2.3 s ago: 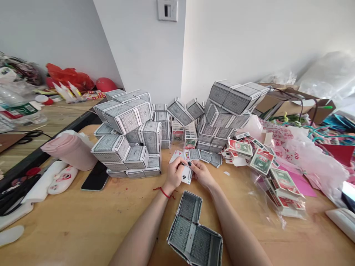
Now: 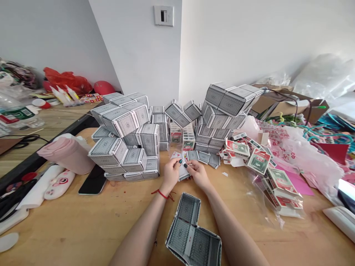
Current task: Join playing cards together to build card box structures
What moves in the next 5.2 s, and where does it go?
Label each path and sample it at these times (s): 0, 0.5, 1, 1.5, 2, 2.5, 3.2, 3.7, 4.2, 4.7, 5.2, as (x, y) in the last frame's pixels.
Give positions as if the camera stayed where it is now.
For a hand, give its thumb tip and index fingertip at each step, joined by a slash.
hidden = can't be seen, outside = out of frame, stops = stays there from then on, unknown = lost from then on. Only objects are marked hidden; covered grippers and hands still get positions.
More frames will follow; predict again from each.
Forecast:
left hand: (179, 162)/(183, 161) (179, 162)/(181, 159) (178, 164)/(181, 162) (179, 164)/(182, 164) (180, 159)/(182, 165) (182, 163)/(182, 169) (184, 163)/(185, 163) (181, 162)/(184, 165) (182, 163)/(183, 169) stops
right hand: (186, 166)/(186, 166) (189, 163)/(190, 162) (188, 164)/(188, 162) (187, 166)/(189, 165) (189, 165)/(189, 164) (189, 165)/(184, 168) (187, 166)/(182, 166) (186, 167)/(180, 166) (184, 166)/(184, 174) (184, 168)/(183, 173) (192, 161)/(191, 166)

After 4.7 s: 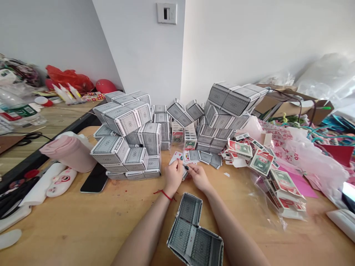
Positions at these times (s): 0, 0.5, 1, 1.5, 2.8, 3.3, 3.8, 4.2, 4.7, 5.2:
folded playing card piece: (185, 171) (189, 164) (186, 166) (187, 160) (185, 162) (188, 165) (188, 164) (190, 159) (192, 162) (192, 162)
left hand: (181, 161)/(182, 169) (185, 163)/(185, 169) (181, 161)/(181, 172) (181, 161)/(184, 165) (179, 159)/(179, 157) (185, 163)/(186, 154) (181, 162)/(183, 157) (184, 162)/(182, 159) (194, 173)/(192, 173) (187, 173)/(187, 174)
right hand: (186, 167)/(184, 173) (194, 161)/(193, 166) (187, 166)/(191, 171) (191, 161)/(193, 167) (193, 163)/(191, 162) (192, 164)/(192, 167) (193, 162)/(191, 166) (201, 157)/(199, 153) (194, 161)/(194, 152) (195, 161)/(194, 153)

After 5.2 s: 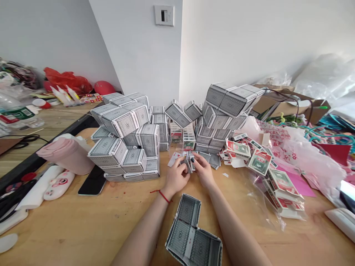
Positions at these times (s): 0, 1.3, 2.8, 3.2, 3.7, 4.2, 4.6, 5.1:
left hand: (186, 174)/(186, 175) (188, 175)/(187, 178) (186, 169)/(185, 155) stops
right hand: (193, 162)/(193, 154) (192, 162)/(193, 158) (194, 162)/(188, 161) (192, 163)/(187, 164) (190, 164)/(186, 162) (188, 166)/(187, 157) (189, 167)/(186, 158) (188, 167)/(185, 160)

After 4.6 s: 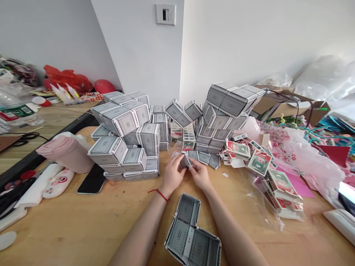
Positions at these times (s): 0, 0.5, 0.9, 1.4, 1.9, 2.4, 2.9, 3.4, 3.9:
folded playing card piece: (186, 162) (185, 164) (183, 163) (183, 167) (192, 159) (201, 157) (205, 157) stops
left hand: (184, 168)/(185, 155) (185, 170)/(187, 156) (180, 162)/(180, 157) (180, 161)/(181, 168) (178, 160)/(181, 169) (178, 167)/(178, 158) (176, 167)/(179, 159) (183, 169)/(183, 163) (182, 170)/(184, 161)
right hand: (188, 167)/(186, 157) (188, 167)/(185, 160) (189, 165)/(189, 166) (187, 164)/(187, 174) (197, 158)/(194, 166) (199, 159)/(204, 153) (187, 168)/(186, 161) (189, 167)/(189, 157) (187, 167)/(187, 160)

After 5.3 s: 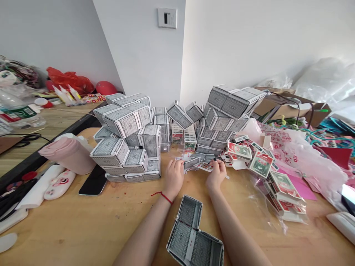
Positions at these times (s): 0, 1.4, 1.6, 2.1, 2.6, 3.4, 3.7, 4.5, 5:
left hand: (183, 166)/(185, 164) (182, 163)/(179, 159) (187, 167)/(187, 161) (185, 165)/(185, 164) (183, 164)/(183, 167) stops
right hand: (215, 162)/(213, 163) (192, 164)/(192, 162) (195, 162)/(194, 162) (194, 162)/(193, 162) (193, 163)/(191, 163) stops

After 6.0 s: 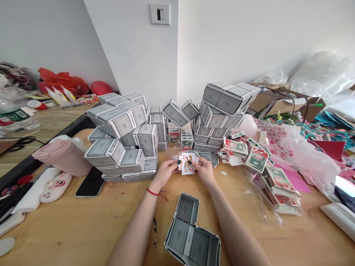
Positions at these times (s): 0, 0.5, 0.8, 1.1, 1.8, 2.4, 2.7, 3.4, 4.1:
pair of playing cards with face card on top: (187, 163) (188, 163) (188, 163) (187, 164) (185, 165) (185, 167) (186, 164) (188, 163) (193, 170)
left hand: (181, 164)/(184, 162) (181, 164)/(184, 161) (182, 165)/(185, 161) (183, 164)/(185, 161) (182, 164)/(180, 166) (180, 162)/(179, 171) (184, 164)/(180, 172) (186, 166)/(185, 171) (190, 170)/(189, 176)
right hand: (192, 163)/(193, 163) (192, 162)/(194, 164) (191, 163)/(194, 164) (191, 163)/(193, 164) (189, 164)/(192, 166) (185, 167)/(190, 167) (189, 163)/(192, 164) (191, 162)/(193, 163) (192, 164)/(192, 159)

